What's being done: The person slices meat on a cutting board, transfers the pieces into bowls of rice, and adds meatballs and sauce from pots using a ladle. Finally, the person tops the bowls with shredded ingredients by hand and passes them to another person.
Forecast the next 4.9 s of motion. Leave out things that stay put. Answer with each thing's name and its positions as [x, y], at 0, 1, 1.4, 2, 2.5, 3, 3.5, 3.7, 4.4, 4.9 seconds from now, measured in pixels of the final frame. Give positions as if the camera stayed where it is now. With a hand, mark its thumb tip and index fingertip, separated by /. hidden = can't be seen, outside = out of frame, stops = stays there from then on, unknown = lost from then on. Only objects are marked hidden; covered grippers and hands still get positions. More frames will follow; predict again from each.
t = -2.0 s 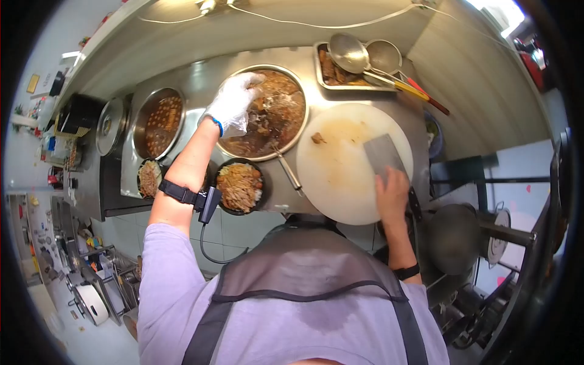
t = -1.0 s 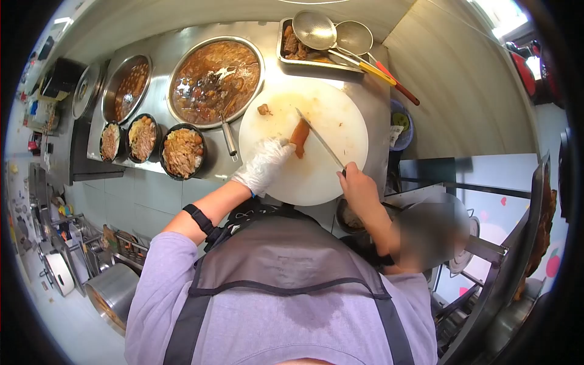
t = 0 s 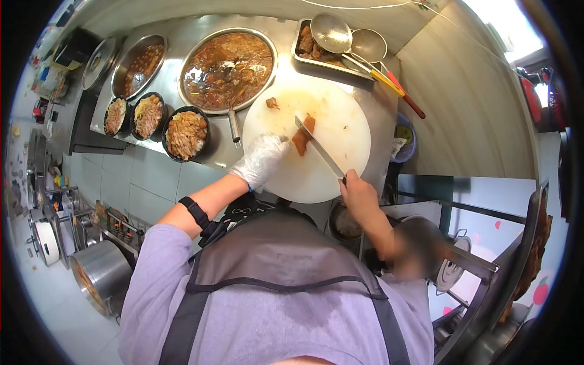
steel cleaver: [319, 148] [338, 155] [326, 141] [197, 136] [155, 123] [226, 123] [340, 163] [343, 160] [337, 156] [337, 156]
left hand: [282, 152]/[285, 147] [321, 146]/[313, 117] [323, 141]/[305, 110] [179, 132]/[162, 114] [144, 109]/[141, 95] [150, 101]/[144, 78] [281, 133]/[280, 129] [285, 131]/[285, 129] [226, 78]/[227, 75] [84, 110]/[87, 104]
right hand: [339, 182]/[350, 181] [336, 188]/[339, 194] [308, 185]/[313, 191] [192, 172]/[200, 177] [146, 142]/[152, 147] [219, 168]/[226, 174] [338, 199]/[340, 204] [342, 195]/[346, 200] [340, 175]/[354, 156] [219, 134]/[225, 125]

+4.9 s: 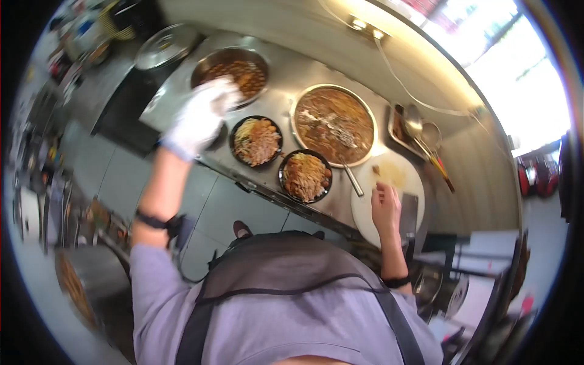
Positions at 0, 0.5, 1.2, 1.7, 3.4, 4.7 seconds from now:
skimmer with brown wooden handle: [430, 151] [430, 151] [428, 150] [423, 150] [276, 84] [224, 84]
left hand: [220, 99]/[219, 94] [117, 165]/[115, 159] [93, 171]/[95, 157] [104, 170]/[106, 155] [138, 83]/[141, 79] [155, 60]/[161, 61]
right hand: [377, 192]/[380, 186] [421, 179]/[421, 181] [438, 168]/[440, 163] [440, 170]/[441, 169] [332, 129]/[335, 138] [229, 95]/[235, 97]

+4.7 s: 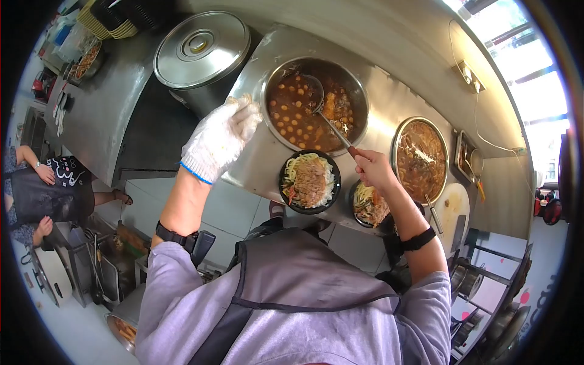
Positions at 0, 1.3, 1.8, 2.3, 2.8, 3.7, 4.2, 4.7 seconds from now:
skimmer with brown wooden handle: [334, 130] [335, 155] [334, 137] [351, 120] [353, 112] stops
braised chicken drumstick: hidden hidden hidden [331, 70] [377, 210] hidden hidden [363, 204]
left hand: [236, 103]/[245, 102] [320, 113]/[317, 108] [318, 90]/[315, 91] [330, 65]/[327, 58] [396, 207]/[393, 203] [393, 211]/[397, 183] [391, 199]/[396, 176] [421, 178]/[418, 163]
right hand: [357, 158]/[353, 152] [370, 204]/[364, 192] [378, 175]/[370, 170] [427, 143]/[429, 137] [456, 249]/[452, 242] [448, 260]/[444, 254] [453, 261]/[450, 256] [484, 213]/[486, 209]

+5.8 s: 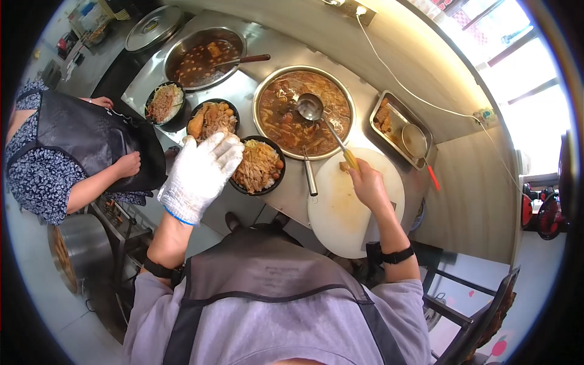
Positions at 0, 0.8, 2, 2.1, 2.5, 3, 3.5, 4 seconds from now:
ladle with yellow handle: [334, 135] [324, 135] [292, 172] [287, 167] [247, 136] [260, 116] [327, 124] [318, 127]
left hand: [190, 136]/[223, 130] [169, 142]/[202, 134] [160, 149]/[191, 140] [156, 150]/[187, 141] [139, 158]/[166, 145] [127, 154]/[157, 140] [149, 125]/[184, 116] [143, 138]/[176, 123]
right hand: [353, 169]/[357, 160] [343, 160]/[341, 166] [332, 206]/[328, 212] [326, 200]/[322, 206] [278, 168]/[283, 166] [290, 152]/[289, 151] [339, 157]/[346, 155] [349, 145]/[342, 155]

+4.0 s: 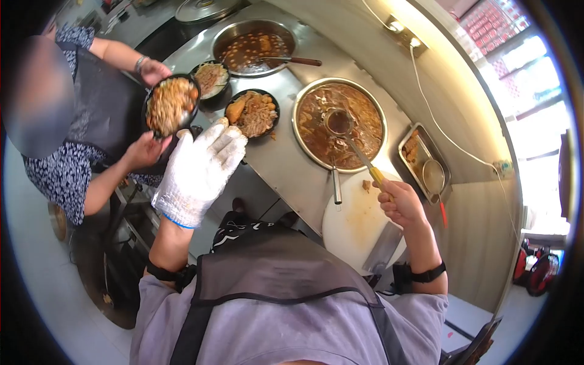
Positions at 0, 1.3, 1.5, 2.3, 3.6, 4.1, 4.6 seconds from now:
ladle with yellow handle: [358, 152] [228, 84] [234, 80] [422, 185] [417, 179] stops
black bowl of rice with minced meat: [211, 80] [211, 80] [211, 80] [211, 80] [211, 80] [211, 80] [205, 100]
right hand: [384, 179]/[375, 186] [243, 110]/[251, 106] [253, 114]/[260, 104] [430, 216]/[422, 214] [277, 149]/[274, 142] [275, 146]/[277, 142] [200, 100]/[201, 92]

